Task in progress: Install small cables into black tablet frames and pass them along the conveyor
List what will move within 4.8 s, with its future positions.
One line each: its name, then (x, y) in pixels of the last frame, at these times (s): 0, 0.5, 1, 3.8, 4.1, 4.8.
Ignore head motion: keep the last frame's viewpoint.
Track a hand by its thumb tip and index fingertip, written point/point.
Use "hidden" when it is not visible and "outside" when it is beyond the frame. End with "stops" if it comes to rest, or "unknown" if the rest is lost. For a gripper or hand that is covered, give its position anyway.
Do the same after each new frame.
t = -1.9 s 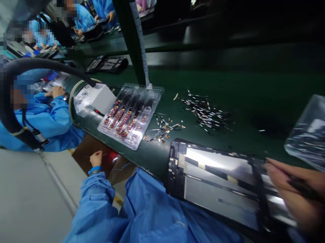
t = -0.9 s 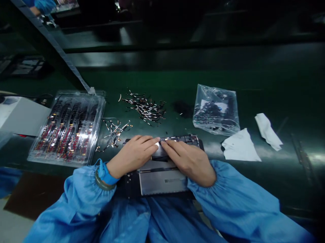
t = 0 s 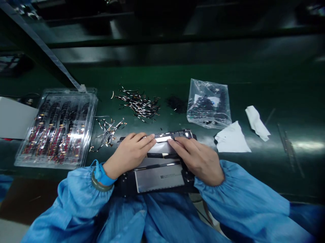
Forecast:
black tablet frame: (158, 163) (156, 161) (156, 159) (191, 155) (174, 68) (105, 60)
black tweezers: (165, 155) (167, 155) (167, 155) (269, 157) (205, 74) (172, 130)
thin black and silver cable: hidden hidden hidden hidden (118, 125) (125, 128)
left hand: (148, 148)/(155, 142) (147, 150)/(156, 142) (148, 149)/(156, 142) (128, 133)/(126, 121) (120, 148)/(121, 139) (130, 145)/(132, 138)
right hand: (179, 146)/(170, 141) (181, 148)/(171, 142) (180, 146)/(169, 141) (226, 141)/(213, 127) (207, 62)/(200, 72) (164, 130)/(163, 129)

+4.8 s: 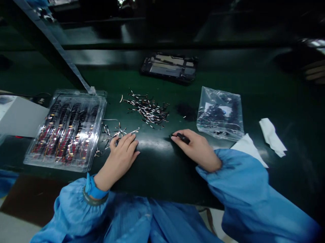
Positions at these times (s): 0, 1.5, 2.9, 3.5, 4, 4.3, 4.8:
black tweezers: (182, 138) (154, 144) (162, 141) (157, 146) (158, 138) (187, 122) (181, 115)
thin black and silver cable: (133, 132) (139, 137) (152, 138) (150, 132) (151, 127) stops
thin black and silver cable: hidden hidden (138, 137) (143, 142) (143, 139) (145, 140) (159, 150)
left hand: (137, 150)/(139, 143) (154, 165)/(155, 153) (137, 157)/(138, 148) (135, 157)/(136, 148) (135, 157)/(136, 148) (141, 162)/(140, 150) (154, 166)/(154, 161)
right hand: (173, 137)/(172, 136) (154, 141)/(152, 141) (168, 138)/(162, 129) (164, 142)/(152, 133) (165, 137)/(160, 125) (185, 122)/(182, 119) (181, 118)/(182, 115)

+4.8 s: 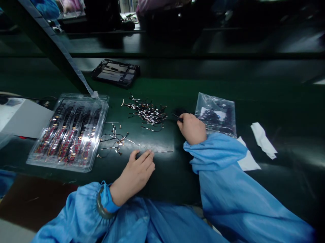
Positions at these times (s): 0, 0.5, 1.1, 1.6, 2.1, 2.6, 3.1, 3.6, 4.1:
black tweezers: (179, 119) (194, 135) (187, 146) (184, 135) (179, 139) (162, 163) (161, 167) (175, 139) (182, 135)
left hand: (154, 167)/(154, 162) (145, 160)/(147, 152) (146, 158)/(152, 154) (162, 173)/(160, 157) (160, 173)/(160, 163) (159, 174)/(161, 164) (144, 163)/(147, 150) (141, 164)/(144, 157) (122, 135)/(124, 127)
right hand: (179, 121)/(180, 119) (184, 134)/(186, 136) (178, 142)/(175, 140) (178, 134)/(178, 133) (174, 139)/(173, 140) (162, 157)/(158, 154) (167, 160)/(159, 151) (171, 136)/(168, 131) (178, 133)/(175, 131)

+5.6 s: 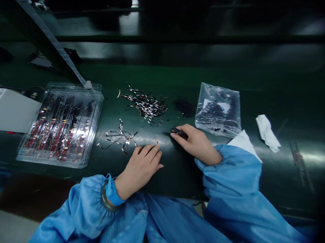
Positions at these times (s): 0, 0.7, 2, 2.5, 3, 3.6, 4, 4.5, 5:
black tweezers: (178, 133) (164, 151) (139, 152) (145, 154) (159, 140) (172, 122) (168, 131) (163, 136) (150, 144)
thin black and silver cable: hidden hidden hidden hidden hidden (140, 133) (142, 137) (145, 139) (145, 141)
left hand: (161, 164)/(161, 153) (158, 164)/(161, 154) (128, 154)/(129, 143) (132, 151)/(132, 139) (140, 144)/(133, 130) (137, 150)/(144, 144) (143, 152)/(150, 149) (142, 154)/(150, 150) (141, 153)/(151, 152)
right hand: (172, 133)/(172, 132) (163, 145)/(157, 142) (139, 148)/(135, 142) (146, 149)/(142, 141) (159, 135)/(157, 131) (171, 121)/(169, 119) (166, 131)/(166, 132) (166, 134)/(162, 134) (148, 138)/(147, 139)

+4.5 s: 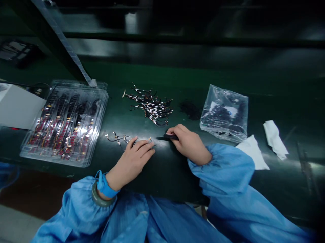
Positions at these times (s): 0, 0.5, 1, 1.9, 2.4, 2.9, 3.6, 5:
black tweezers: (168, 138) (155, 146) (157, 146) (161, 147) (185, 128) (183, 114) (172, 137) (149, 149)
thin black and silver cable: (149, 140) (147, 143) (147, 141) (148, 142) (146, 133) stops
thin black and silver cable: hidden hidden hidden hidden (143, 155) (141, 166) (140, 174) (140, 174)
left hand: (146, 155)/(155, 151) (145, 154)/(155, 154) (146, 155)/(155, 153) (138, 156)/(150, 157) (133, 149)/(128, 138) (130, 159)/(139, 152) (137, 158)/(143, 152) (139, 158)/(146, 154)
right hand: (171, 136)/(167, 135) (153, 139)/(151, 140) (154, 140)/(153, 140) (166, 139)/(158, 134) (184, 123)/(180, 118) (182, 114)/(181, 111) (167, 140)/(167, 139) (145, 143)/(145, 144)

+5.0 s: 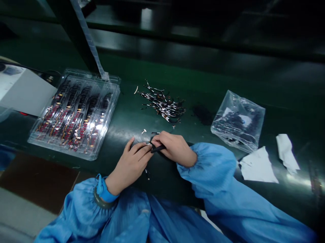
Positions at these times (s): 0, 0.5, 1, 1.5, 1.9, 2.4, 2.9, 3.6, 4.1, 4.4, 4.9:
black tweezers: (157, 148) (158, 152) (154, 143) (154, 144) (150, 135) (156, 151) (173, 152) (182, 147) (194, 148) (195, 144) (178, 179)
thin black and silver cable: (147, 173) (147, 173) (147, 173) (147, 173) (147, 173) (147, 173) (147, 173) (147, 173) (147, 173) (147, 173) (163, 165)
thin black and silver cable: hidden hidden hidden hidden hidden hidden hidden (163, 151) (168, 147) (172, 149) (172, 149)
left hand: (147, 157)/(154, 153) (147, 157)/(154, 153) (147, 157)/(154, 153) (147, 157)/(154, 153) (148, 158)/(154, 153) (147, 158)/(153, 154) (145, 157)/(153, 152) (143, 154)/(146, 151) (139, 131)/(138, 125) (138, 127)/(139, 129) (134, 135)/(136, 133)
right hand: (155, 142)/(153, 143) (158, 144)/(150, 143) (154, 143)/(151, 142) (154, 143)/(152, 143) (151, 139)/(151, 139) (162, 145)/(151, 142) (171, 145)/(165, 137) (182, 148)/(178, 149) (186, 149)/(186, 153) (187, 147)/(187, 146) (179, 170)/(174, 162)

